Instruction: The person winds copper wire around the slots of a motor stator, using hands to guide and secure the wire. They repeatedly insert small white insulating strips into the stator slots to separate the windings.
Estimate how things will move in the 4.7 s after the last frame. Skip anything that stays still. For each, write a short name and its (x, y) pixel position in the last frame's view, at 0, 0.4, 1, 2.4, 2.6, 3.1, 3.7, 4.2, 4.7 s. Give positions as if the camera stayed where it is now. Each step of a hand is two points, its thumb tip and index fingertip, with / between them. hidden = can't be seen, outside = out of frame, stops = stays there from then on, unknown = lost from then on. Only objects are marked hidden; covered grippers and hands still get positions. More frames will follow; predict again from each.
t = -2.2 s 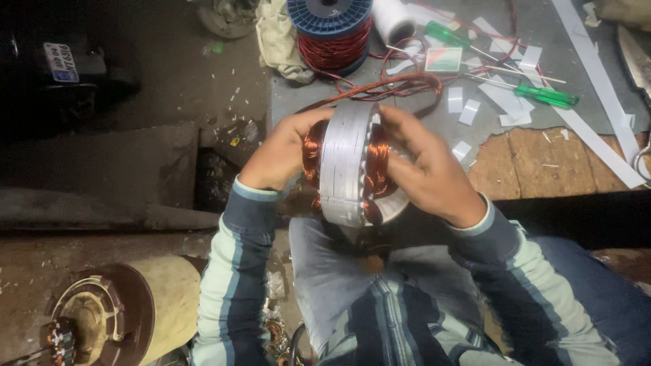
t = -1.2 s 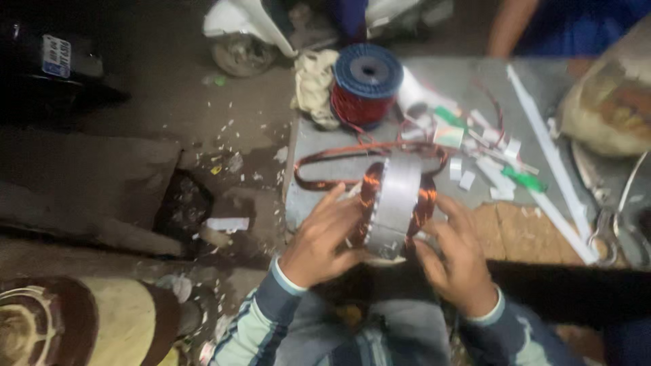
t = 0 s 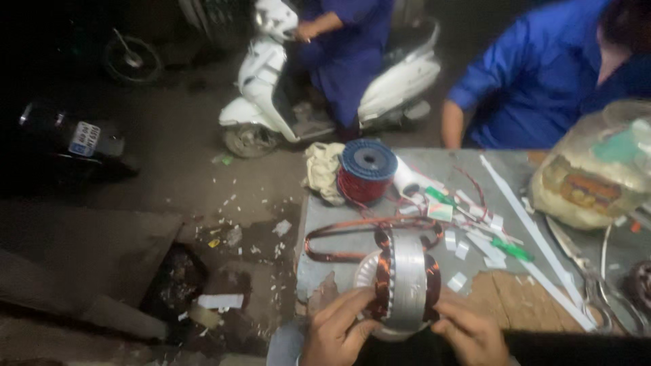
motor stator with copper windings: (406, 282) (404, 284) (401, 277) (394, 276) (394, 278) (393, 274) (394, 274) (395, 285) (407, 285)
left hand: (379, 326)/(370, 291) (367, 323)/(357, 286) (367, 313)/(361, 301) (361, 311)/(355, 291) (362, 316)/(353, 290) (364, 319)/(358, 282) (384, 324)/(368, 287) (386, 337)/(375, 295) (404, 337)/(376, 317)
right hand: (434, 324)/(430, 302) (427, 315)/(430, 321) (431, 314)/(420, 309) (417, 317)/(418, 311) (416, 317)/(414, 308) (416, 312)/(410, 300) (390, 328)/(408, 289) (399, 345)/(407, 309) (405, 337)/(431, 323)

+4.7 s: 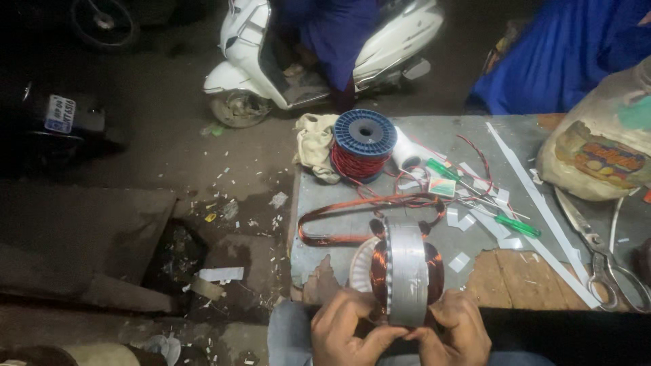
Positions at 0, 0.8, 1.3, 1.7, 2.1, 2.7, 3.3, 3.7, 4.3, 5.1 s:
motor stator with copper windings: (406, 274) (400, 290) (400, 265) (391, 267) (391, 261) (392, 258) (394, 250) (394, 250) (389, 260) (377, 265)
left hand: (404, 332)/(374, 312) (397, 328)/(398, 265) (377, 316)/(361, 281) (367, 316)/(360, 300) (345, 305)/(353, 290) (362, 303)/(353, 283) (345, 299)/(347, 286) (344, 293)/(350, 284) (356, 318)/(346, 295) (342, 296)/(332, 227)
right hand: (405, 329)/(432, 312) (432, 285)/(403, 234) (428, 315)/(427, 273) (402, 322)/(417, 304) (416, 301)/(423, 297) (423, 303)/(419, 301) (407, 303)/(417, 293) (405, 289)/(412, 289) (399, 312)/(411, 297) (457, 258)/(447, 220)

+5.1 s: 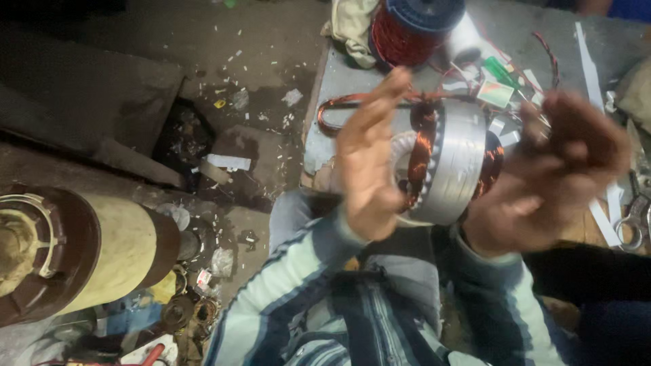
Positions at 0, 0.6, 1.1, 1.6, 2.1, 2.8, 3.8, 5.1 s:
motor stator with copper windings: (453, 163) (451, 160) (441, 164) (426, 169) (423, 177) (424, 173) (414, 169) (440, 184)
left hand: (397, 194)/(396, 107) (389, 205)/(387, 195) (423, 221)/(400, 129) (399, 233)/(370, 132) (410, 240)/(377, 148) (400, 238)/(357, 151) (400, 232)/(348, 166) (397, 215)/(394, 194)
right hand: (561, 174)/(560, 121) (455, 211)/(462, 215) (536, 230)/(516, 212) (437, 233)/(466, 197) (439, 234)/(466, 200) (448, 246)/(460, 206) (428, 248)/(450, 212) (460, 245)/(482, 226)

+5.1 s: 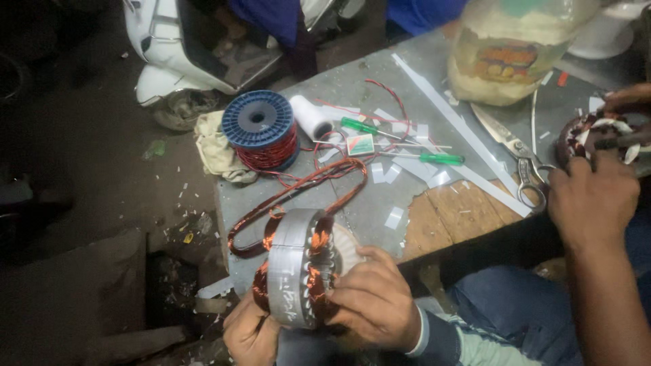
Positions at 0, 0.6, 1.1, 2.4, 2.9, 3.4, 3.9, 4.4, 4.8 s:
motor stator with copper windings: (297, 268) (318, 263) (318, 266) (321, 248) (315, 252) (290, 263) stops
long loop of copper wire: (300, 198) (300, 198) (300, 198) (300, 188) (275, 186) (217, 216) (275, 172) (239, 169) (237, 198)
left hand: (289, 306)/(281, 287) (312, 311)/(303, 292) (308, 307)/(303, 296) (255, 183)/(267, 175) (233, 216)/(238, 195) (205, 270)/(191, 233) (195, 307)/(179, 278) (201, 292)/(207, 258) (196, 302)/(197, 266)
right hand: (328, 320)/(335, 295) (341, 315)/(356, 293) (345, 321)/(361, 294) (350, 288)/(357, 276) (354, 297)/(357, 274) (174, 199)/(117, 207) (259, 135)/(230, 110) (183, 184)/(95, 158) (166, 155)/(126, 159)

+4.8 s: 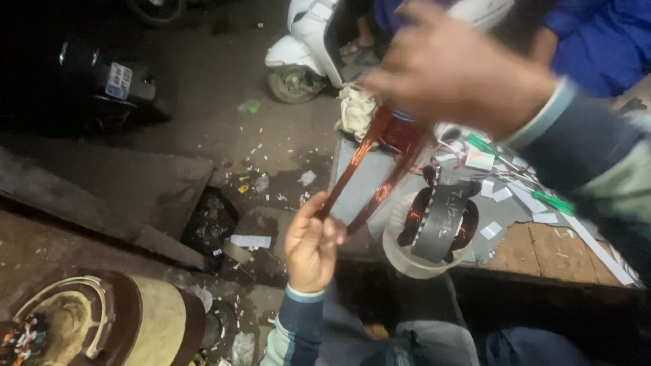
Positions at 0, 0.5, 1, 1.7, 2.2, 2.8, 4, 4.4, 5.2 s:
long loop of copper wire: (378, 158) (389, 137) (352, 150) (360, 138) (382, 101) (393, 112) (427, 107) (412, 106) (341, 153)
left hand: (311, 221)/(320, 195) (313, 228)/(315, 198) (316, 151)/(329, 119) (325, 202)/(331, 204) (255, 323)/(260, 319) (346, 186)/(336, 144) (354, 239)/(307, 191) (307, 201)/(310, 160) (389, 171)/(355, 107)
right hand: (393, 87)/(360, 77) (417, 12)/(401, 28) (346, 82)/(327, 73) (360, 49)/(337, 39) (430, 52)/(428, 51) (429, 49)/(433, 53) outside outside (459, 69)/(413, 99)

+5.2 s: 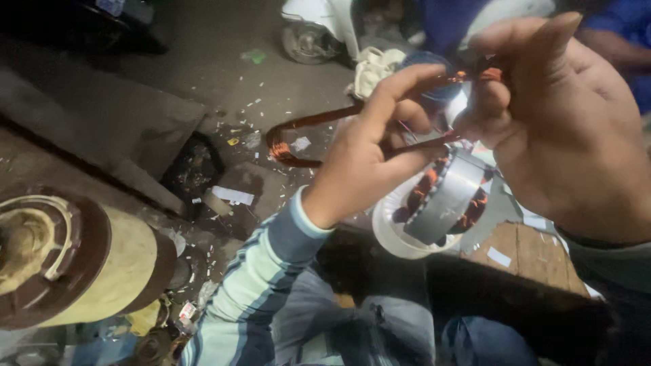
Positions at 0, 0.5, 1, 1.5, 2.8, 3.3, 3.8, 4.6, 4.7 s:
motor stator with copper windings: (448, 198) (448, 198) (448, 198) (448, 198) (448, 198) (445, 186) (433, 187) (446, 191) (445, 190)
long loop of copper wire: (387, 120) (331, 141) (331, 144) (332, 143) (356, 146) (455, 204) (484, 212) (487, 210) (489, 209)
small white insulating strip: (498, 256) (498, 256) (537, 256) (583, 196) stops
left hand: (439, 151)/(425, 67) (383, 180)/(405, 137) (375, 180)/(391, 134) (375, 179)/(387, 131) (384, 187)/(411, 146) (383, 191)/(413, 161) (380, 200)/(405, 188) (387, 197)/(418, 183) (388, 198)/(417, 180)
right hand: (574, 42)/(496, 72) (558, 255)/(563, 247) (515, 270)/(524, 269) (544, 237)/(544, 228) (475, 246)/(470, 227) (480, 243)/(502, 241) (511, 253)/(521, 238) (452, 230)/(459, 221) (453, 229)/(458, 221)

